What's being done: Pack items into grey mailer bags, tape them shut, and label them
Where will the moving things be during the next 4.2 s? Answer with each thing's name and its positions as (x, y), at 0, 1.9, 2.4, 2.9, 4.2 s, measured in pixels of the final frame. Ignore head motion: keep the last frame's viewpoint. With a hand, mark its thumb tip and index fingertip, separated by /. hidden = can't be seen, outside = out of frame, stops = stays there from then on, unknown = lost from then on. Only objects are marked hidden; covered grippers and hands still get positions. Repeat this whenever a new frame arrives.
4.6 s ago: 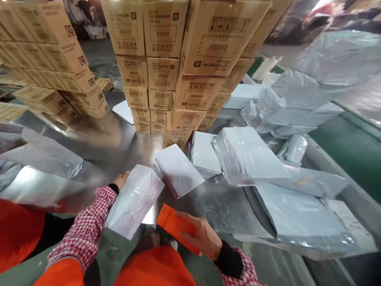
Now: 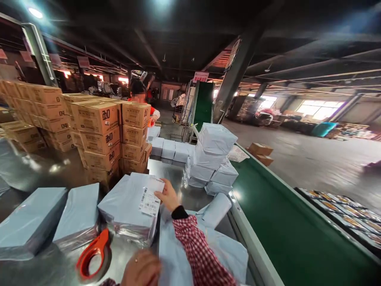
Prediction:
white shipping label: (151, 196) (181, 164) stops
right hand: (155, 194)/(158, 182) (195, 193)/(193, 195) outside outside outside

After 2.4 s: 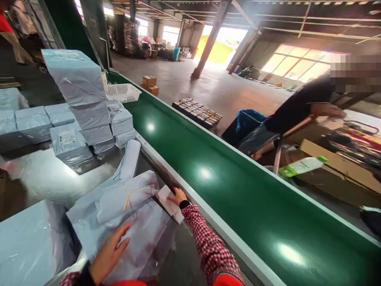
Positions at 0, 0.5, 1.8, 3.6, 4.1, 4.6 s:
white shipping label: hidden (171, 200) (170, 200) (7, 254) (24, 249) (24, 249)
strip of label backing paper: (170, 203) (181, 213) (176, 208) hidden hidden (172, 206)
left hand: (128, 237)/(132, 227) (163, 217)/(167, 215) (166, 210)/(170, 201) unknown
right hand: (170, 197)/(171, 193) (191, 207)/(188, 211) (179, 205)/(176, 207) (26, 248)/(10, 230) (144, 175)/(146, 176) (169, 193)/(167, 185)

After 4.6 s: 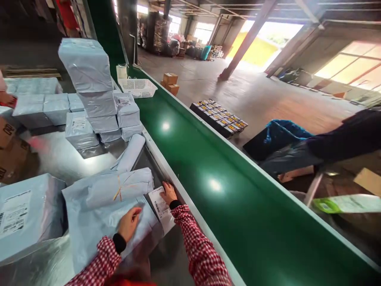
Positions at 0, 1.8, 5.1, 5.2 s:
white shipping label: (160, 203) hidden outside outside
strip of label backing paper: (163, 209) hidden (168, 215) (165, 213)

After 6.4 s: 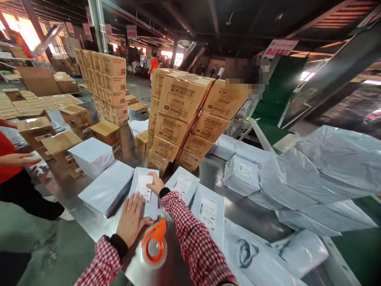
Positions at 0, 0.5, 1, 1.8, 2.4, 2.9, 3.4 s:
white shipping label: (144, 188) (144, 190) hidden hidden (147, 195) (147, 195) hidden
white shipping label: hidden hidden outside outside outside outside (133, 191)
left hand: (146, 216)/(142, 199) (148, 220)/(145, 205) outside outside outside unknown
right hand: (148, 186)/(147, 175) (142, 183)/(148, 175) outside outside unknown

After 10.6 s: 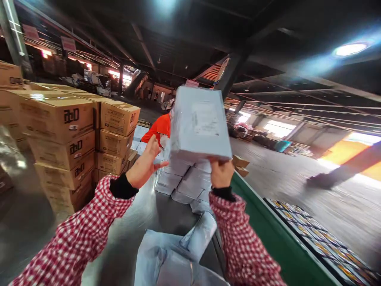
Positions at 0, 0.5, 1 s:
left hand: (156, 144)/(153, 136) outside outside

